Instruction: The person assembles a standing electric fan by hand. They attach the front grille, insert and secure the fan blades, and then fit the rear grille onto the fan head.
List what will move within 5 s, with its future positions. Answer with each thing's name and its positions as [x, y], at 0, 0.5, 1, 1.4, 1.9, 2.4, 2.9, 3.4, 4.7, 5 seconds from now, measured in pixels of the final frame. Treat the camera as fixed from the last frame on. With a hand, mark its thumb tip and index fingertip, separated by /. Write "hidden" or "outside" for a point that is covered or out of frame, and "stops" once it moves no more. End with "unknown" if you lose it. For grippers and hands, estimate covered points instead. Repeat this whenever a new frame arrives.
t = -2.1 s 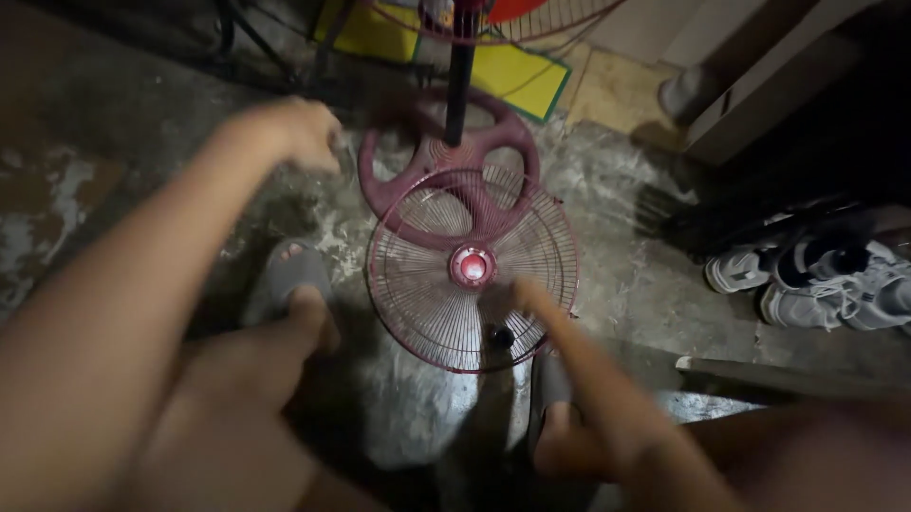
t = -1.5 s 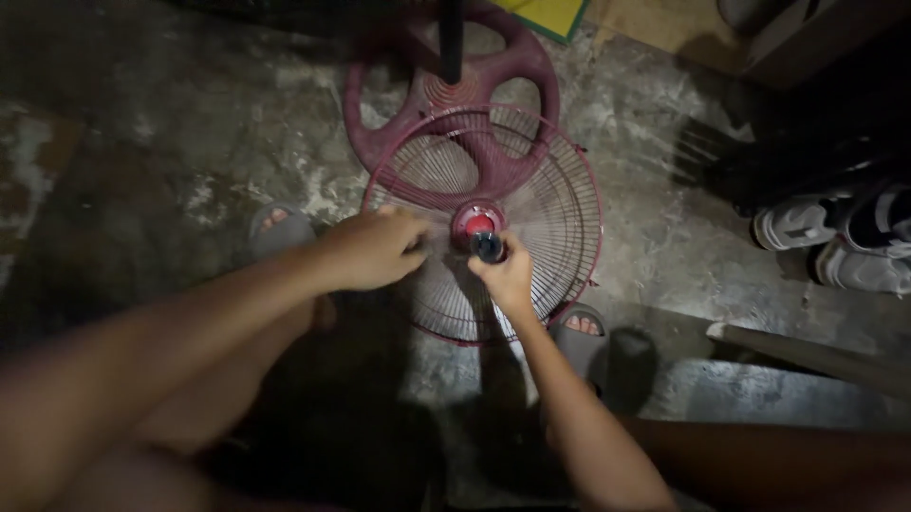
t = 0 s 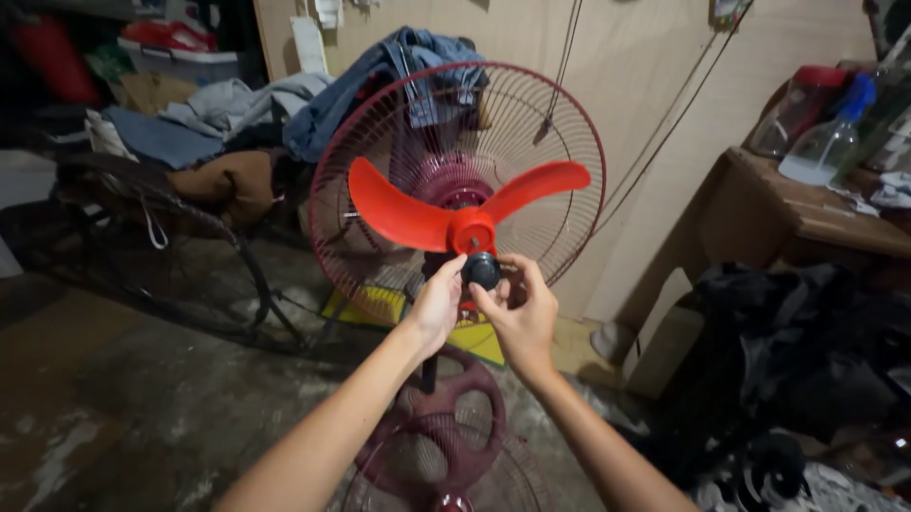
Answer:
black blade lock cap: [481, 270] [481, 268] [488, 250] [482, 243] stops
left hand: [459, 255]/[490, 270] [464, 261]/[490, 282] [467, 267]/[460, 263] [435, 240]/[445, 199] [428, 232]/[438, 213] [430, 235]/[441, 218] stops
right hand: [475, 284]/[501, 260] [477, 280]/[491, 267] [483, 263]/[498, 242] [483, 265]/[484, 241] [475, 266]/[479, 241] [477, 264]/[478, 243] [482, 268]/[472, 246] [473, 269]/[484, 245] [476, 261]/[479, 240] [468, 254]/[494, 248]

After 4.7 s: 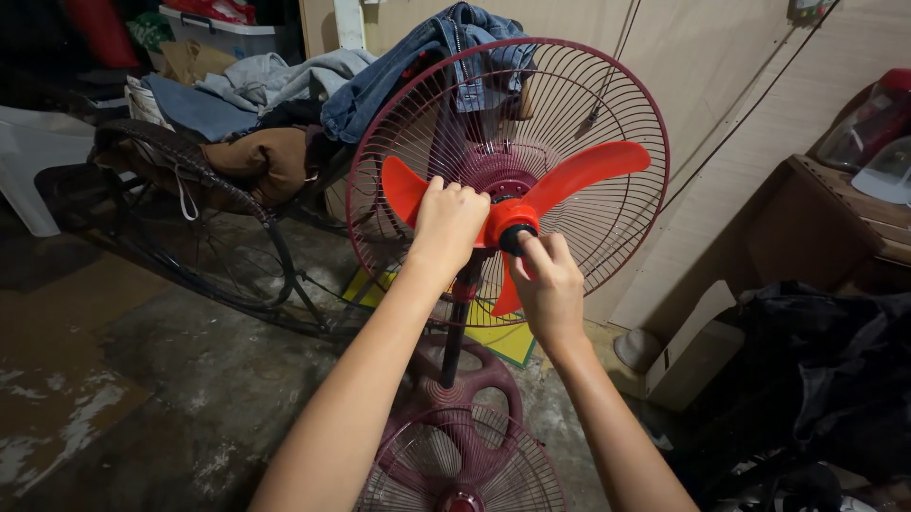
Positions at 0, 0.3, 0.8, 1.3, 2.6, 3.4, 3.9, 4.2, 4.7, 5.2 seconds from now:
right hand: [514, 258]/[520, 235] [506, 250]/[535, 245] [507, 243]/[536, 259] [507, 250]/[532, 249] [510, 256]/[532, 244] [503, 262]/[528, 239] [513, 249]/[534, 252] [513, 250]/[534, 246] [509, 259]/[516, 235] [515, 259]/[518, 234]

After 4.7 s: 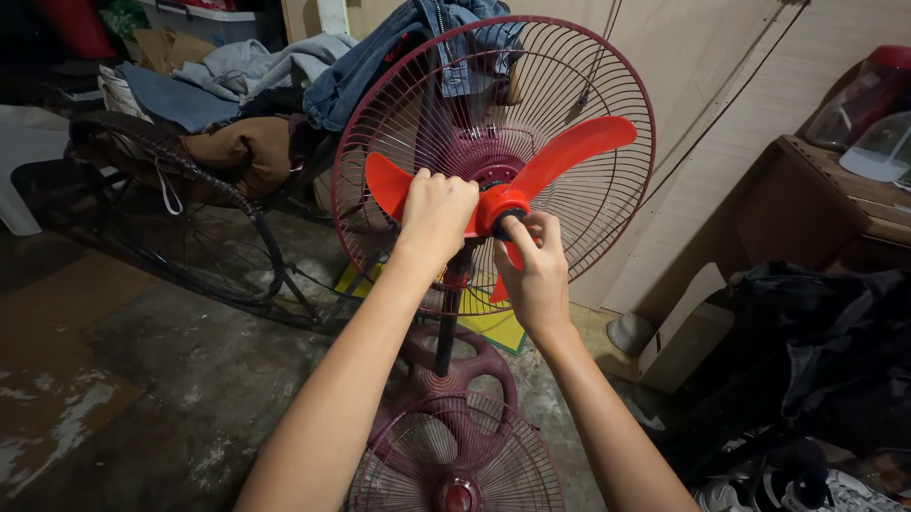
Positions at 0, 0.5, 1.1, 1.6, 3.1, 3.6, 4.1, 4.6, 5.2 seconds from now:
right hand: [499, 244]/[506, 219] [505, 244]/[508, 219] [501, 234]/[525, 218] [505, 232]/[527, 224] [513, 222]/[535, 212] [500, 242]/[504, 215] [502, 238]/[513, 219] [511, 224]/[528, 224] [505, 227]/[527, 230]

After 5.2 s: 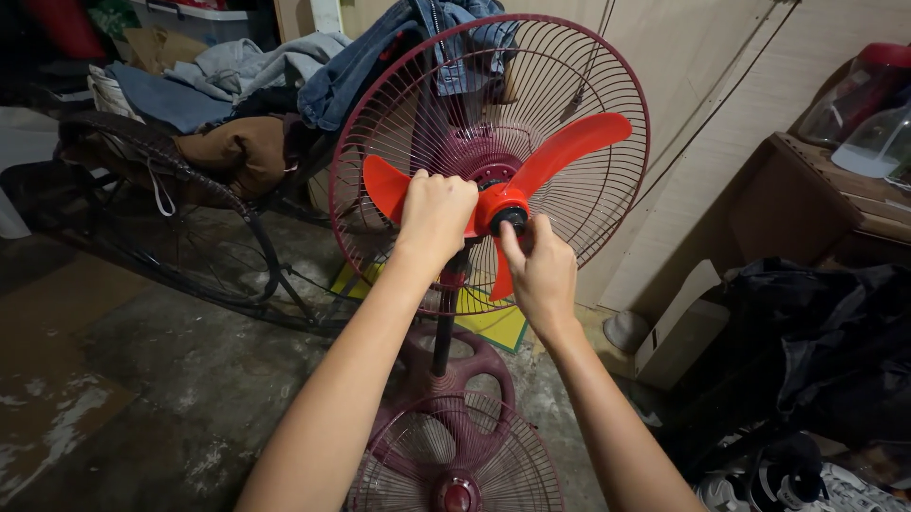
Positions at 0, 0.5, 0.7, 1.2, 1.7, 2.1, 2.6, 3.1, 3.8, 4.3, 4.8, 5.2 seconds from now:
right hand: [503, 226]/[525, 229] [500, 229]/[524, 226] [503, 241]/[512, 214] [507, 223]/[532, 221] [505, 227]/[531, 209] [510, 245]/[515, 211] [505, 238]/[527, 212] [504, 234]/[528, 218] [506, 244]/[525, 207] [505, 244]/[527, 211] [502, 229]/[524, 241] [505, 223]/[523, 240]

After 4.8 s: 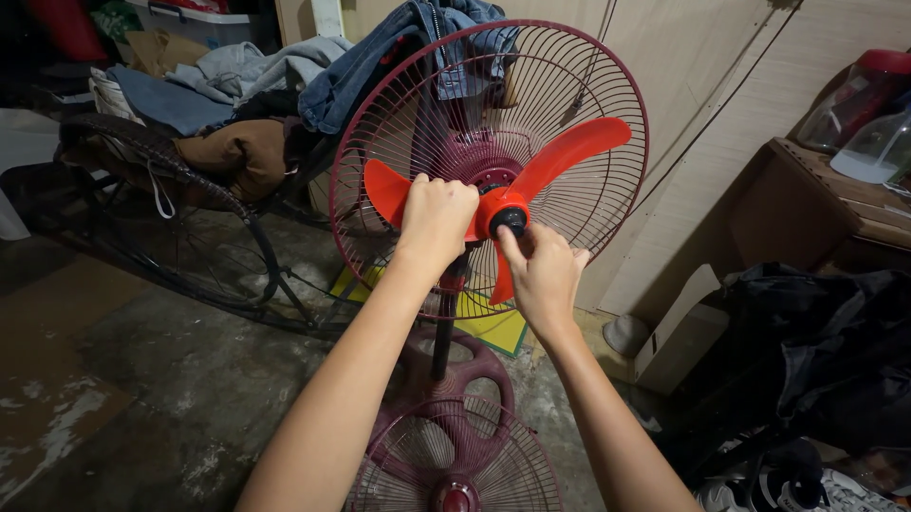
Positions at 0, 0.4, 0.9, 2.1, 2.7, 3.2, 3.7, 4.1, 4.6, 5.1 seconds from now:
maroon front fan grille with red logo cap: [455, 489] [455, 489] [455, 489] [455, 489] [455, 489] [455, 489] [455, 489] [455, 489] [451, 461] outside
left hand: [450, 234]/[459, 212] [449, 230]/[460, 212] [451, 229]/[461, 211] [451, 224]/[463, 205] [461, 211]/[470, 197] [462, 216]/[470, 199] [480, 333]/[484, 312] [363, 490]/[332, 489] [371, 505]/outside [367, 453]/[364, 469]
right hand: [502, 233]/[524, 245] [505, 227]/[522, 245] [503, 233]/[527, 235] [502, 228]/[523, 246] [500, 235]/[524, 234] [501, 235]/[527, 228] [552, 369]/[559, 375] [576, 509]/[571, 511] [570, 503]/[568, 506] [693, 436]/[678, 442]

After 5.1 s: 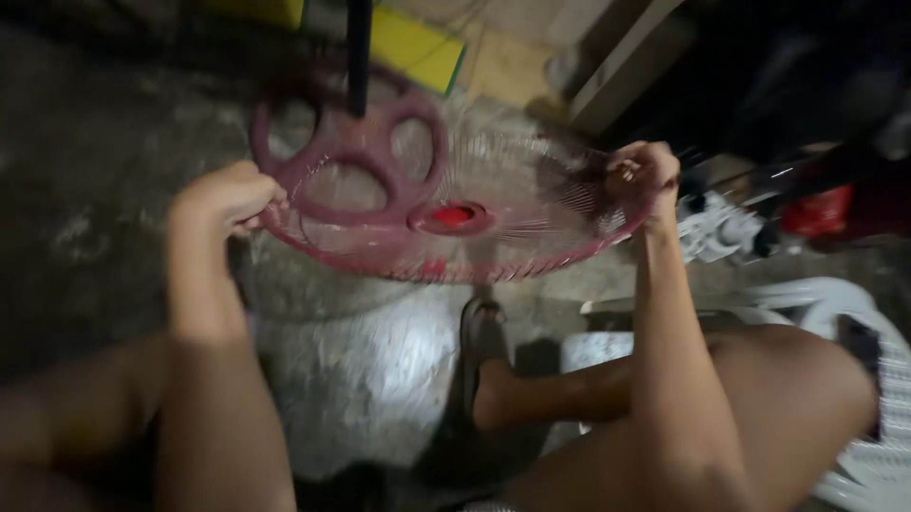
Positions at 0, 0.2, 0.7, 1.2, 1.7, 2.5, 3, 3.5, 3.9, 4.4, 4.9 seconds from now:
maroon front fan grille with red logo cap: [453, 216] [553, 271] outside hidden outside outside outside outside outside outside outside
left hand: [277, 197]/[277, 213] [263, 176]/[254, 209] unknown
right hand: [636, 151]/[618, 160] [787, 110]/[757, 126] outside outside outside outside outside outside outside outside outside

